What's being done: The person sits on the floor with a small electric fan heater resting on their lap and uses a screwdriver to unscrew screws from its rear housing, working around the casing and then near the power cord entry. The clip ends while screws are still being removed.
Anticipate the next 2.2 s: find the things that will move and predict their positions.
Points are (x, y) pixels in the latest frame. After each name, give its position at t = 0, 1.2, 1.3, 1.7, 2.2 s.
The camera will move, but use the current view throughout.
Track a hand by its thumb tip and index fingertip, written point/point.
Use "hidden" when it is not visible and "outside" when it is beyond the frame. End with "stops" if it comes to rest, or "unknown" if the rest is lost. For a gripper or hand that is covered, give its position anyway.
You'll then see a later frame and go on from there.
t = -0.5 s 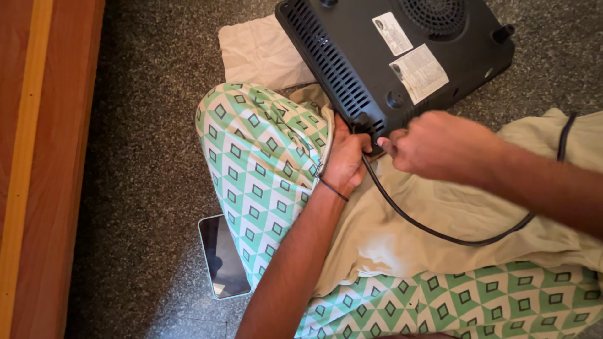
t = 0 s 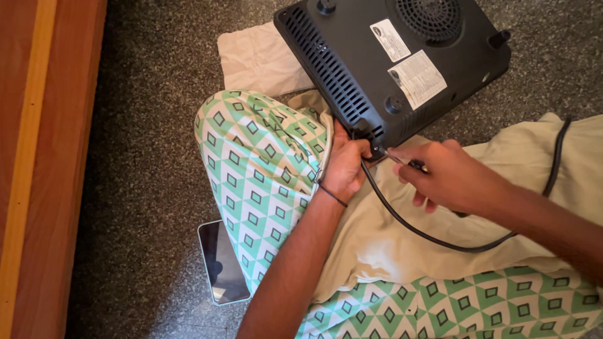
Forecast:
black-handled screwdriver: (422, 169) (416, 140) (425, 134) (425, 167) (422, 182)
right hand: (399, 172)/(390, 155) (419, 159)/(383, 144) (418, 154)/(383, 142) (409, 170)/(390, 149) (402, 160)/(387, 153)

